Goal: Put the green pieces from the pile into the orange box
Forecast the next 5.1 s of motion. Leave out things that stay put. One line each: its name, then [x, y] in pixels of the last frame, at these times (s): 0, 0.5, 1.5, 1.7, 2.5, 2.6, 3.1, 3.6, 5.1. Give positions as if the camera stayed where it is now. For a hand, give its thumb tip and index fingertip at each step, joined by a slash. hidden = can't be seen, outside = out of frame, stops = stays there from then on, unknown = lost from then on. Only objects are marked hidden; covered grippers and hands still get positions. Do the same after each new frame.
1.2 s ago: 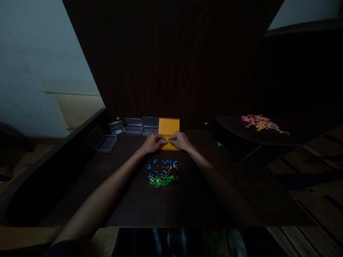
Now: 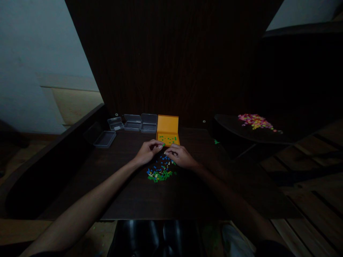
small green piece: [163, 145] [162, 144] [163, 145] [163, 145] [162, 143] [163, 143] [164, 137] hidden hidden
small green piece: hidden hidden hidden hidden [177, 160] [177, 162] [175, 163] [176, 163] [171, 140]
left hand: [164, 147]/[164, 146] [162, 146]/[163, 144] [163, 146]/[163, 144] [162, 146]/[163, 144] [162, 144]/[164, 143] [163, 144]/[164, 143] [164, 140]/[165, 137] [164, 140]/[166, 139] [161, 150]/[164, 150]
right hand: [166, 154]/[164, 155] [161, 163]/[160, 163] [160, 166]/[158, 164] [161, 164]/[159, 163] [178, 159]/[176, 159] [178, 163]/[178, 162] [177, 165]/[176, 165] [179, 166]/[177, 165] [173, 140]/[170, 140]

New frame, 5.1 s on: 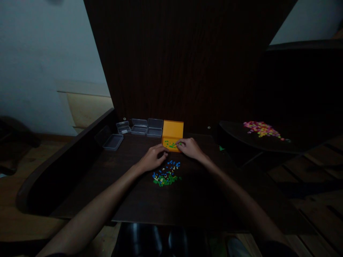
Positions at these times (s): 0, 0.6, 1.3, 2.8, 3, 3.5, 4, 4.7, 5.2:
left hand: [167, 154]/[170, 154] [165, 169]/[171, 171] [166, 170]/[170, 174] [170, 157]/[171, 157] [170, 156]/[171, 157] [169, 153]/[169, 156] [168, 151]/[168, 154] [167, 151]/[166, 152] [166, 151]/[166, 150]
right hand: [178, 145]/[175, 145] [178, 174]/[175, 173] [180, 179]/[177, 178] [182, 178]/[180, 178] [183, 177]/[179, 176] [181, 178]/[178, 177] [180, 174]/[177, 175] [184, 173]/[181, 174] [183, 172]/[180, 170]

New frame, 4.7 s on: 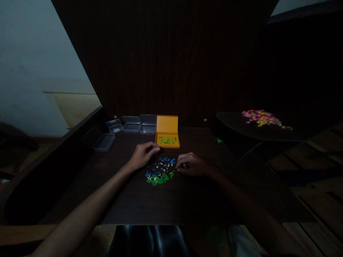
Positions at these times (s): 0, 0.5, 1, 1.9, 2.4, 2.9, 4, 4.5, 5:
small green piece: [160, 148] [159, 148] [158, 149] [167, 132] hidden hidden hidden hidden hidden
left hand: [160, 149]/[159, 149] [159, 149]/[159, 147] [158, 149]/[158, 147] [161, 140]/[167, 133] [164, 138]/[168, 131] [160, 133]/[166, 129] [171, 179]/[170, 178] [170, 179]/[169, 179] [173, 176]/[171, 178]

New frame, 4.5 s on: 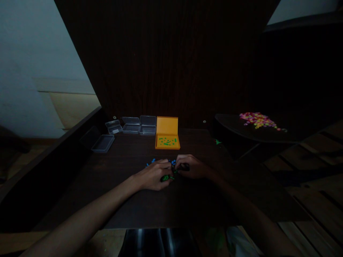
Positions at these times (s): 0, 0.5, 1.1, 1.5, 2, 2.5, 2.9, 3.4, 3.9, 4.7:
small green piece: hidden hidden [171, 166] [168, 157] [161, 149] [157, 142] [161, 139] hidden hidden hidden
left hand: [171, 180]/[170, 181] [174, 177]/[172, 179] [171, 166]/[170, 168] [168, 158]/[166, 158] [163, 151]/[159, 149] [155, 143]/[156, 141] [158, 142]/[160, 137] [156, 139]/[160, 136] [168, 172]/[172, 173] [168, 182]/[171, 184]

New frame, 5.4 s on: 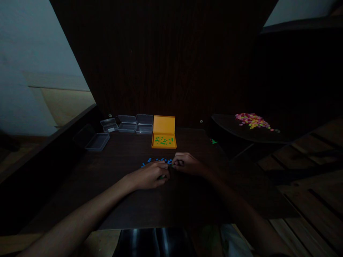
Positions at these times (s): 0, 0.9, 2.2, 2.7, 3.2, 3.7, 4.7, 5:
left hand: [165, 180]/[168, 183] [166, 180]/[168, 183] [154, 141]/[156, 142] [149, 141]/[156, 144] [152, 143]/[158, 145] [150, 143]/[156, 139] [151, 143]/[156, 143] [152, 144]/[157, 143]
right hand: [173, 167]/[173, 167] [173, 168]/[172, 168] [173, 169]/[172, 169] [173, 169]/[172, 169] [173, 162]/[173, 162] [170, 140]/[168, 141] stops

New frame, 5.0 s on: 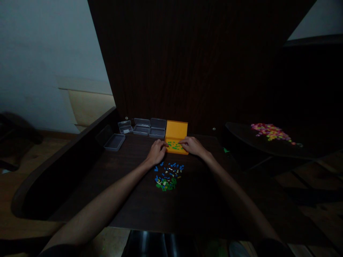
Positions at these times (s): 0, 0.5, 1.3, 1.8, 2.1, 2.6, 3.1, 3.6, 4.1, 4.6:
left hand: [164, 147]/[168, 147] [164, 147]/[168, 147] [164, 147]/[168, 147] [164, 148]/[168, 147] [163, 147]/[168, 147] [164, 148]/[168, 148] [164, 149]/[169, 149] [170, 161]/[175, 163] [167, 168]/[172, 169] [168, 171]/[173, 173]
right hand: [183, 145]/[178, 144] [184, 144]/[179, 143] [184, 145]/[179, 144] [181, 154]/[178, 155] [179, 181]/[179, 181] [180, 181]/[180, 182] [183, 173]/[182, 171] [182, 173]/[182, 175] [176, 186]/[171, 180] [179, 183]/[176, 181]

